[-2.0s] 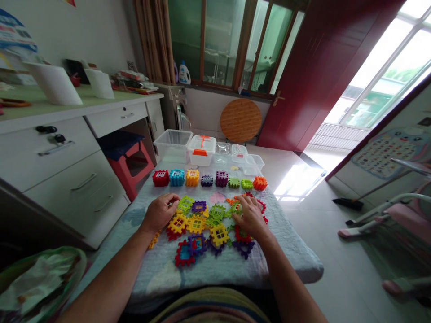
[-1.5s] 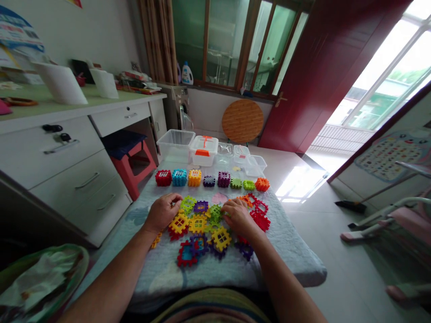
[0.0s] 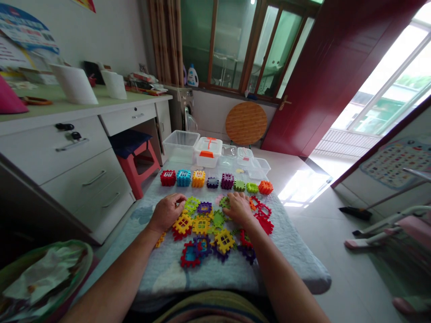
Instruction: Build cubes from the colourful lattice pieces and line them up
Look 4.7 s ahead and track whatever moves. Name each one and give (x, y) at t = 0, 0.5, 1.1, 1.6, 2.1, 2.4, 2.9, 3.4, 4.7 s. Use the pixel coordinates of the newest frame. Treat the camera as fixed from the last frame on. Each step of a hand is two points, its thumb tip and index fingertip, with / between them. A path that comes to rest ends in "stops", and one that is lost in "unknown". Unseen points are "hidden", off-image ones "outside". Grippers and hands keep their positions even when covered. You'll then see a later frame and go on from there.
green square lattice piece: hidden (246, 199) (250, 205) (243, 212) (248, 206) (242, 209) (243, 207) (235, 207) (250, 204)
right hand: (225, 210)/(227, 202) (243, 201)/(248, 196) (254, 211)/(251, 199) (252, 226)/(248, 216) (252, 211)/(252, 198) (241, 215)/(241, 205) (241, 203)/(238, 204) (233, 213)/(235, 204) (247, 208)/(252, 199)

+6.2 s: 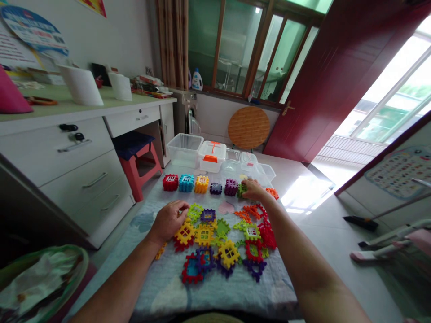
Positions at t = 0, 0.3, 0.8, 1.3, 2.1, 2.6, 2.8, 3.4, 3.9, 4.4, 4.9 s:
green square lattice piece: (222, 228) (222, 228) (222, 228) (222, 228) (222, 228) (222, 228) (222, 228) (224, 226) (229, 220) hidden hidden
right hand: (244, 195)/(241, 185) (244, 197)/(241, 187) (245, 197)/(242, 189) (251, 194)/(249, 181) (247, 221)/(247, 222) (247, 209)/(245, 208) (231, 220)/(226, 216) (230, 220)/(224, 217) (229, 222)/(228, 222) (218, 227)/(210, 226) (209, 225)/(205, 222)

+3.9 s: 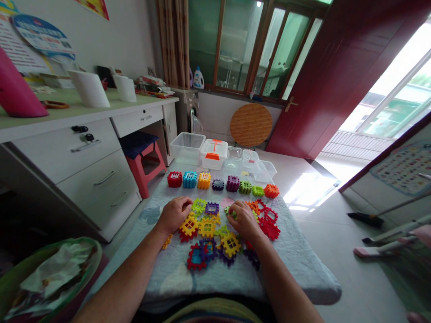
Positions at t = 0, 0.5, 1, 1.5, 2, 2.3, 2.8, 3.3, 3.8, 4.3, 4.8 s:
green square lattice piece: (230, 214) hidden hidden hidden hidden hidden (215, 215) (217, 215) (226, 207) (219, 213) (230, 201)
red lattice frame with blue centre: (197, 257) (197, 257) (197, 257) (197, 257) (197, 257) (197, 257) (196, 261) (203, 251) (200, 242) (198, 234) (198, 234)
purple square lattice frame: (208, 249) (208, 249) (208, 249) (208, 249) (208, 249) (208, 249) (207, 250) (209, 246) (208, 235) (206, 227) (206, 227)
left hand: (190, 206)/(192, 206) (189, 206)/(192, 206) (190, 206)/(192, 207) (190, 206)/(192, 206) (190, 205)/(193, 206) (190, 205)/(192, 206) (206, 259)/(212, 212) (207, 267)/(215, 227) (211, 248)/(214, 227) (188, 200)/(185, 194) (175, 200)/(174, 199)
right hand: (230, 216)/(230, 216) (220, 220)/(213, 220) (212, 218)/(208, 216) (209, 215)/(206, 218) (219, 205)/(217, 208) (215, 213)/(214, 211) (217, 211)/(216, 210) (218, 213)/(215, 212) (228, 206)/(225, 206) (225, 219)/(217, 205) (226, 207)/(233, 200)

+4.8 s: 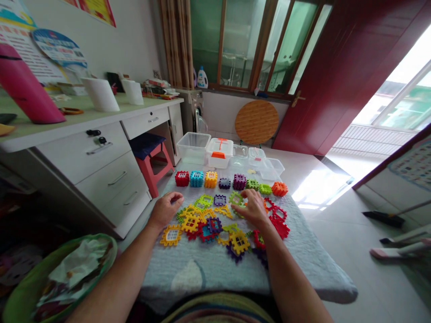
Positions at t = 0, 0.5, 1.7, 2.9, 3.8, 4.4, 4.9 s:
green square lattice piece: (237, 199) (239, 208) (237, 206) (235, 207) (258, 177) (253, 179) (254, 179)
right hand: (233, 206)/(240, 199) (234, 210)/(247, 208) (233, 209)/(245, 207) (233, 214)/(238, 206) (259, 183)/(258, 174) (256, 186)/(252, 177) (257, 186)/(252, 176)

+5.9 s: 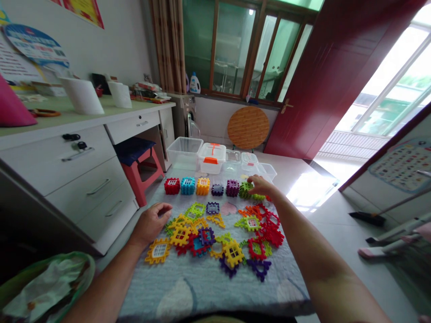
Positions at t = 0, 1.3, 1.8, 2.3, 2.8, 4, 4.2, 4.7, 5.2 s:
yellow window lattice piece: (180, 236) (180, 236) (180, 236) (180, 236) (180, 236) (179, 244) stops
lime green lattice tile: hidden hidden hidden hidden (171, 229) (172, 222) (171, 224) (171, 221) (178, 222)
left hand: (172, 212)/(172, 210) (172, 212)/(171, 210) (172, 212)/(172, 210) (172, 212)/(173, 211) (174, 218)/(175, 217) (178, 224)/(175, 218) (179, 227)/(175, 221) (179, 216)/(174, 213) (184, 215)/(184, 215)
right hand: (251, 192)/(247, 183) (247, 192)/(244, 183) (250, 188)/(248, 178) (243, 204)/(241, 193) (231, 218)/(227, 214) (232, 220)/(227, 217) (231, 219)/(228, 219) (249, 205)/(247, 203) (255, 210)/(252, 207)

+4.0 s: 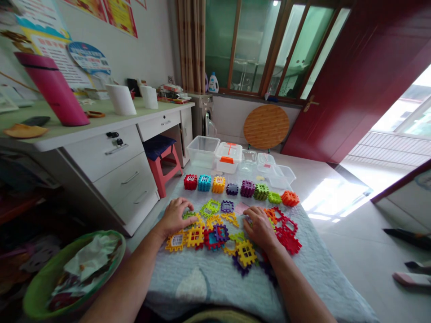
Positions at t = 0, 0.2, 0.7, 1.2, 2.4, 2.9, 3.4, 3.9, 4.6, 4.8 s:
red square lattice frame: (270, 252) (270, 252) (270, 252) (270, 252) (259, 234) (255, 231) stops
purple triangular lattice piece: (273, 272) (273, 272) (273, 272) (273, 272) (262, 241) (245, 230) stops
left hand: (195, 218)/(192, 211) (196, 221)/(193, 215) (197, 210)/(192, 208) (202, 211)/(201, 210) (191, 203)/(189, 203) stops
right hand: (246, 220)/(242, 217) (245, 220)/(242, 218) (265, 208)/(262, 205) (270, 213)/(268, 209) (262, 250)/(256, 236) (268, 226)/(258, 213) (272, 232)/(271, 227) (270, 242)/(268, 243) (273, 245)/(268, 243) (270, 241)/(267, 245)

